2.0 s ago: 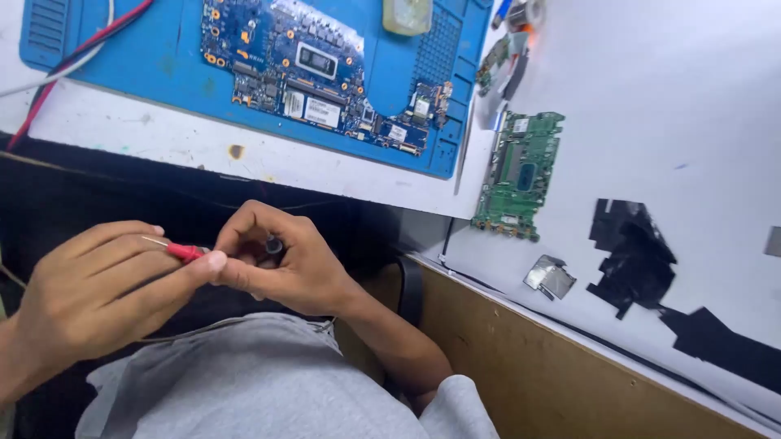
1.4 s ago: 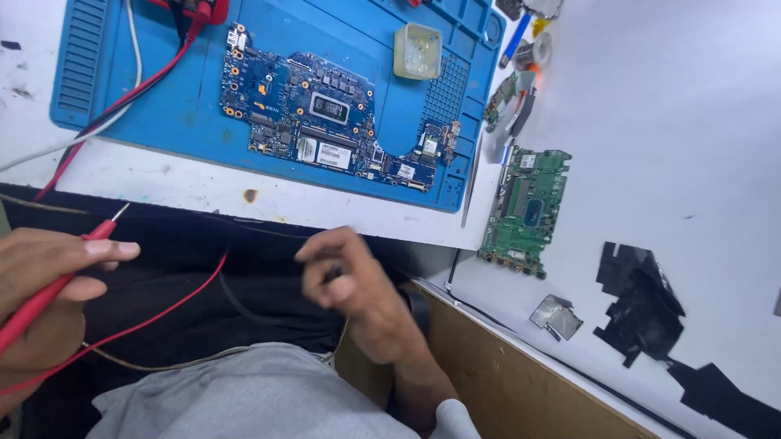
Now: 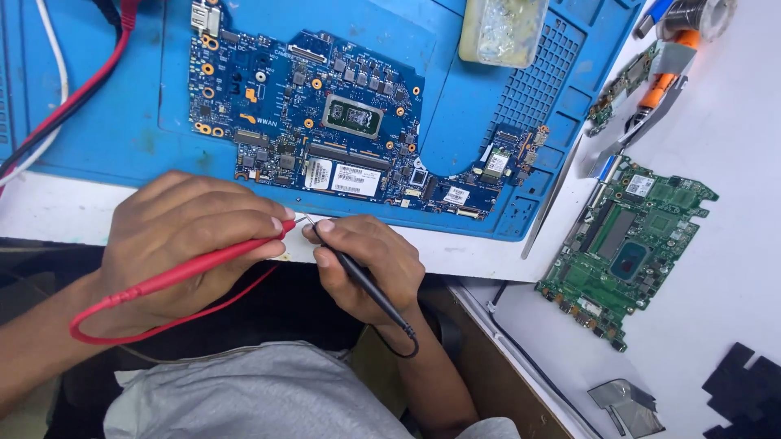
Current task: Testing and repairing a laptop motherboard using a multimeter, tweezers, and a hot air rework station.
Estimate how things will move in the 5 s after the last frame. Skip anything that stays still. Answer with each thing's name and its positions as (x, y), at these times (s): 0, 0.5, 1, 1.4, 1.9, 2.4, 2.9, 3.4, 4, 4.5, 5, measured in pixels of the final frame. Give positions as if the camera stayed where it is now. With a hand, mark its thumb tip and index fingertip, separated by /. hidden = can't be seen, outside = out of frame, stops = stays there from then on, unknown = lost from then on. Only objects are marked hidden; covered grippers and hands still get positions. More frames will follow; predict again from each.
red multimeter probe: (199, 265) (196, 239) (204, 247) (208, 247) (210, 245) (204, 244) (206, 243) (215, 238) (162, 324) (189, 327) (174, 332)
black multimeter probe: (362, 280) (369, 267) (368, 262) (365, 260) (363, 256) (363, 256) (363, 256) (365, 253) (394, 349) hidden hidden
left hand: (287, 248)/(279, 224) (282, 227)/(271, 207) (289, 230)/(279, 206) (291, 228)/(279, 206) (292, 227)/(277, 205) (290, 224)/(275, 204) (290, 223)/(275, 203) (289, 220)/(275, 204) (257, 315)/(262, 291) (180, 320)/(232, 302) (252, 174)/(295, 188)
right hand: (318, 252)/(322, 232) (323, 238)/(325, 223) (315, 231)/(323, 216) (314, 229)/(321, 213) (314, 230)/(324, 213) (314, 230)/(324, 213) (313, 231)/(323, 215) (317, 230)/(326, 213) (346, 331)/(322, 321) (474, 310)/(470, 281) (544, 234)/(536, 235)

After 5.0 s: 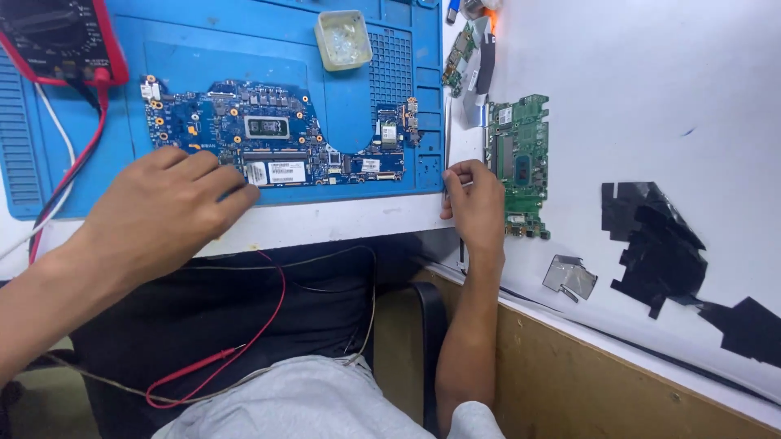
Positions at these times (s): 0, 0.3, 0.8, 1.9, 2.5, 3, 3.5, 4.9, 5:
blue laptop motherboard: (269, 139) (269, 139) (269, 139) (292, 192) (260, 153) (259, 152) (261, 159) (279, 220) (281, 220)
metal tweezers: (447, 144) (448, 151) (460, 154) (433, 201) (442, 194) (434, 191) stops
left hand: (211, 192)/(244, 193) (235, 190)/(228, 209) (222, 124)/(230, 108) (266, 158)/(268, 160) (249, 74)/(247, 69) (248, 73)/(244, 64) (242, 70)/(245, 71) (119, 289)/(104, 296) (123, 285)/(109, 292)
right hand: (450, 172)/(448, 177) (453, 181)/(451, 177) (452, 201)/(454, 202) (463, 186)/(405, 213) (431, 193)/(409, 202) (415, 194)/(399, 199) (447, 187)/(398, 194) (414, 194)/(413, 198) (413, 195)/(412, 203)

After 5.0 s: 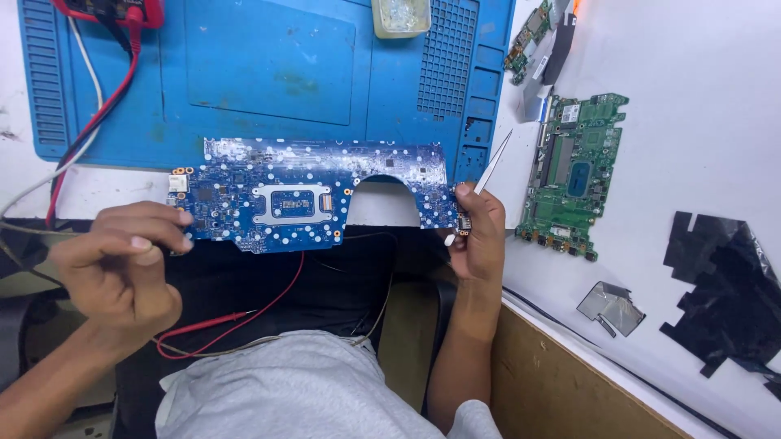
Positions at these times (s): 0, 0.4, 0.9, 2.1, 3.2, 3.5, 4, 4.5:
blue laptop motherboard: (314, 195) (321, 161) (315, 104) (306, 115) stops
metal tweezers: (482, 183) (501, 173) (495, 145) (484, 151) (354, 182) (314, 180) (318, 174) (310, 171)
left hand: (147, 242)/(131, 247) (167, 74)/(153, 73) outside/(252, 9) (216, 167)/(208, 156) (236, 198)/(242, 191) (245, 209)/(248, 206) (248, 202)/(250, 192) (252, 199)/(253, 184)
right hand: (458, 188)/(455, 196) (508, 166)/(466, 174) (456, 148)/(466, 139) (450, 141)/(474, 126) (296, 198)/(300, 195) (258, 208)/(264, 214) (269, 207)/(269, 208) (270, 199)/(266, 204)

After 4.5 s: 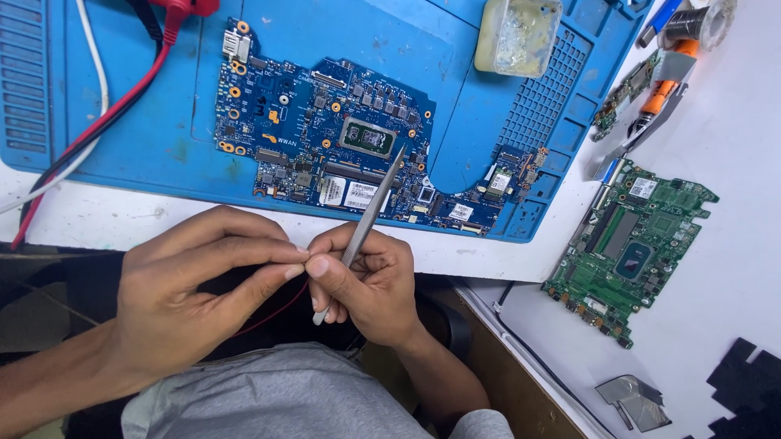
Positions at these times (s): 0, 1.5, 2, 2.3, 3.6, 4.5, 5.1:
metal tweezers: (365, 227) (379, 238) (340, 190) (314, 184) (360, 346) (429, 216) (417, 212)
left hand: (296, 265)/(301, 247) (295, 278)/(280, 260) (259, 232)/(238, 222) (245, 229)/(221, 223) (301, 278)/(291, 260) (277, 239)/(280, 211) (280, 242)/(272, 235)
right hand: (315, 259)/(305, 258) (308, 282)/(312, 272) (320, 207)/(334, 193) (317, 193)/(319, 179) outside/(349, 383) (421, 221)/(418, 202) (402, 218)/(407, 199)

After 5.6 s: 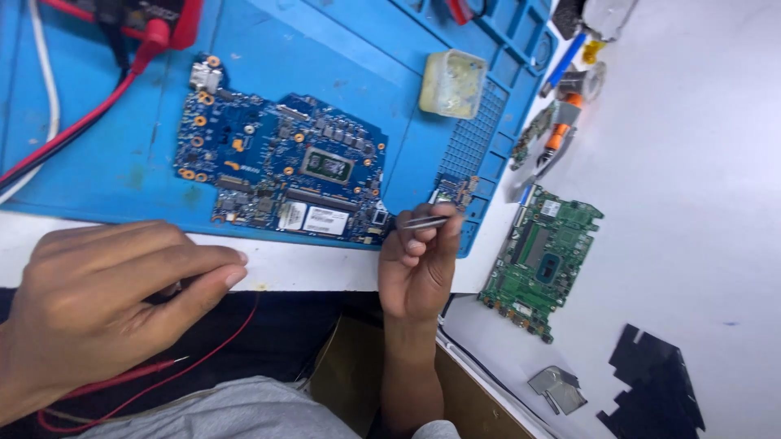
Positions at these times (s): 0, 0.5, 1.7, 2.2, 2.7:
metal tweezers: (423, 222) (442, 227) (440, 259) stops
right hand: (458, 225)/(440, 215) (461, 229)/(447, 221) (434, 259)/(421, 245) (434, 256)/(425, 240) (439, 260)/(433, 245)

